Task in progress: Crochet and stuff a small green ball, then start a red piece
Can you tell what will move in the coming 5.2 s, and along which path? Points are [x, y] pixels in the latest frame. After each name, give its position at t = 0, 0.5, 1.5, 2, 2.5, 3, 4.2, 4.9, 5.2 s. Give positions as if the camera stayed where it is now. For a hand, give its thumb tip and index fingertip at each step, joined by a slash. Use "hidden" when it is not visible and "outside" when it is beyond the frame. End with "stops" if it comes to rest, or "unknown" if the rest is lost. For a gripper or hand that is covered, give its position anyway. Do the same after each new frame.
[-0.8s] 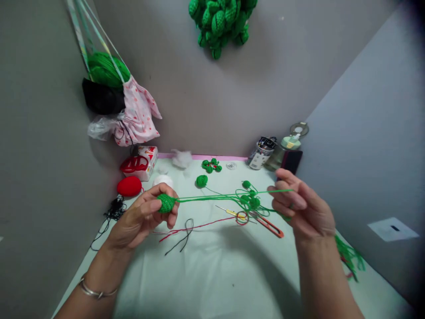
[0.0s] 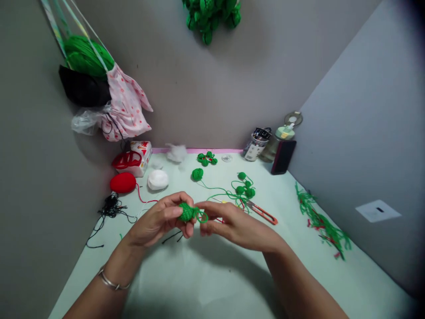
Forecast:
small green crocheted ball: [188, 213] [189, 215] [139, 173] [202, 205] [211, 212] [217, 219] stops
yellow-handled crochet hook: [230, 204] [230, 204] [224, 190] [240, 195] [275, 208] [265, 208] [262, 214] [281, 206] [278, 211]
left hand: [185, 209]/[190, 211] [186, 212]/[191, 212] [134, 166]/[141, 171] [205, 204]/[203, 201] [213, 211]/[213, 209] [221, 218]/[220, 216] [217, 216]/[217, 213] [219, 219]/[218, 217] [220, 220]/[219, 218]
right hand: [203, 222]/[191, 212] [229, 183]/[223, 183] [222, 189]/[217, 189] [242, 195]/[242, 196] [254, 202]/[248, 205] [249, 204]/[243, 205] [239, 207]/[235, 205] [259, 199]/[254, 199] [255, 204]/[249, 206]

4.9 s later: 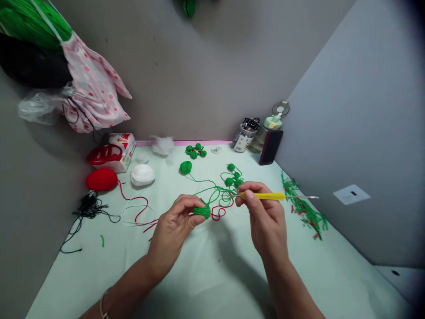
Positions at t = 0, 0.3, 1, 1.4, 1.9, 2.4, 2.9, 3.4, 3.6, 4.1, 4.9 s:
small green crocheted ball: [203, 212] [203, 213] [200, 213] [206, 222] [213, 220] [197, 232] [209, 215] [206, 218] [207, 221] [204, 221] [204, 215]
yellow-handled crochet hook: [267, 196] [264, 201] [222, 227] [231, 237] [242, 237] [226, 253] [235, 237] [239, 233] [237, 229] [236, 232] [242, 215]
left hand: [205, 213]/[204, 211] [206, 214]/[205, 212] [204, 214]/[195, 211] [201, 218]/[207, 208] [137, 196]/[118, 240] [187, 262]/[189, 247] [207, 225]/[205, 194] [203, 223]/[206, 195] [209, 228]/[205, 193] [206, 228]/[198, 192] [206, 219]/[186, 177]
right hand: [246, 189]/[241, 190] [241, 196]/[236, 197] [200, 224]/[198, 208] [204, 231]/[205, 220] [212, 228]/[212, 219] [198, 241]/[196, 231] [210, 221]/[208, 212] [220, 224]/[208, 209] [217, 220]/[210, 207] [215, 221]/[209, 209] [227, 213]/[221, 205]

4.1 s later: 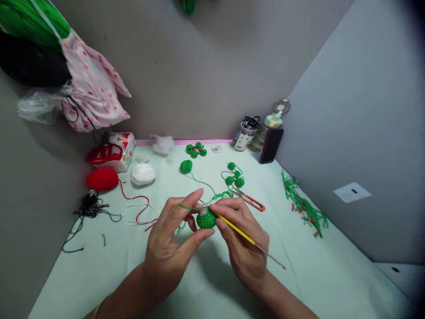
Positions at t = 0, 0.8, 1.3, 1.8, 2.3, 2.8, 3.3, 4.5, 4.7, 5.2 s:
yellow-handled crochet hook: [238, 230] [244, 214] [252, 216] [252, 195] [257, 244] [259, 247] [253, 199] [249, 201] [252, 199] [260, 243]
left hand: [208, 227]/[199, 191] [208, 218]/[187, 176] [215, 222]/[194, 180] [213, 226]/[205, 187] [210, 218]/[196, 184] [210, 218]/[204, 187] [209, 219]/[202, 183] [212, 229]/[212, 198] [211, 228]/[212, 196] [211, 224]/[207, 193]
right hand: [217, 219]/[210, 207] [229, 212]/[223, 204] [226, 212]/[218, 208] [242, 201]/[230, 207] [225, 224]/[212, 222] [227, 225]/[214, 218] [241, 199]/[233, 205] [234, 205]/[225, 208] [237, 205]/[227, 210] [224, 225]/[212, 223]

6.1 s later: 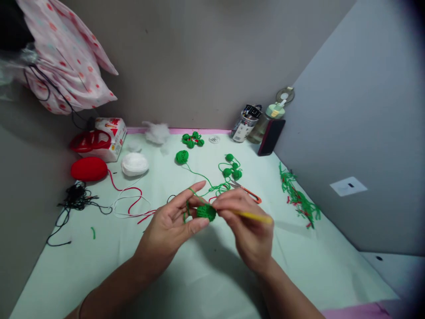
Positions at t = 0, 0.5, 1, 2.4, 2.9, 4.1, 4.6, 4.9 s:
small green crocheted ball: [206, 213] [201, 212] [208, 218] [199, 208] [207, 220] [204, 220] [195, 218] [197, 221]
yellow-handled crochet hook: [254, 216] [264, 200] [254, 206] [227, 263] [262, 242] [251, 233] [253, 202] [252, 200]
left hand: [210, 217]/[205, 182] [200, 211]/[207, 186] [217, 227]/[212, 188] [206, 212]/[200, 183] [211, 221]/[211, 186] [210, 232]/[211, 188] [196, 226]/[208, 193] [195, 222]/[212, 195]
right hand: [221, 211]/[211, 207] [243, 198]/[236, 196] [228, 208]/[219, 206] [210, 222]/[192, 222] [228, 223]/[219, 218] [216, 215]/[209, 212] [234, 205]/[226, 205] [233, 205]/[226, 205]

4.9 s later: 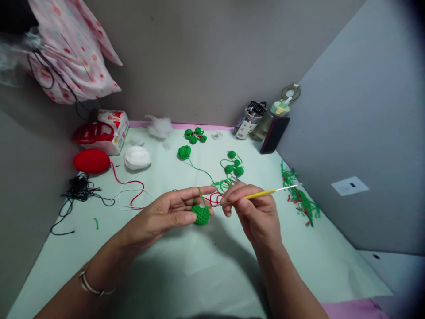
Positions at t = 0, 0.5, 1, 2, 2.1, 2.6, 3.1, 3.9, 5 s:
small green crocheted ball: [201, 214] [198, 217] [204, 213] [201, 212] [203, 208] [210, 211] [209, 213] [206, 203] [210, 214]
yellow-handled crochet hook: [258, 195] [256, 191] [251, 207] [253, 221] [261, 228] [235, 268] [268, 230] [238, 245] [253, 206]
left hand: [199, 215]/[215, 189] [198, 208]/[219, 194] [214, 224]/[216, 189] [210, 220]/[212, 190] [212, 216]/[210, 185] [216, 216]/[215, 185] [214, 218]/[217, 187] [212, 208]/[208, 178] [217, 222]/[220, 193]
right hand: [238, 199]/[231, 199] [241, 195]/[233, 196] [224, 206]/[215, 206] [222, 218]/[210, 216] [228, 216]/[214, 216] [218, 218]/[206, 224] [236, 216]/[227, 213] [217, 211]/[207, 204] [228, 205]/[220, 205]

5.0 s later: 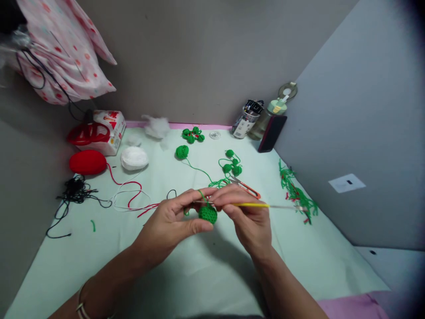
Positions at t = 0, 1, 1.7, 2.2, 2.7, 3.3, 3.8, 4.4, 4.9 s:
small green crocheted ball: [208, 214] [201, 215] [198, 211] [204, 212] [205, 206] [201, 214] [194, 218] [206, 210] [198, 208]
yellow-handled crochet hook: [250, 205] [244, 188] [244, 225] [257, 192] [227, 257] [262, 208] [247, 194] [236, 247] [258, 200]
left hand: [215, 222]/[217, 192] [212, 221]/[212, 182] [206, 214]/[207, 183] [214, 218]/[210, 210] [206, 204]/[201, 177] [206, 214]/[206, 175] [199, 224]/[212, 186] [209, 212]/[212, 183] [197, 204]/[209, 182]
right hand: [225, 204]/[217, 205] [230, 194]/[221, 199] [217, 217]/[204, 221] [236, 197]/[223, 201] [213, 217]/[202, 219] [234, 208]/[225, 205] [233, 198]/[224, 203] [211, 217]/[202, 211] [234, 199]/[228, 198]

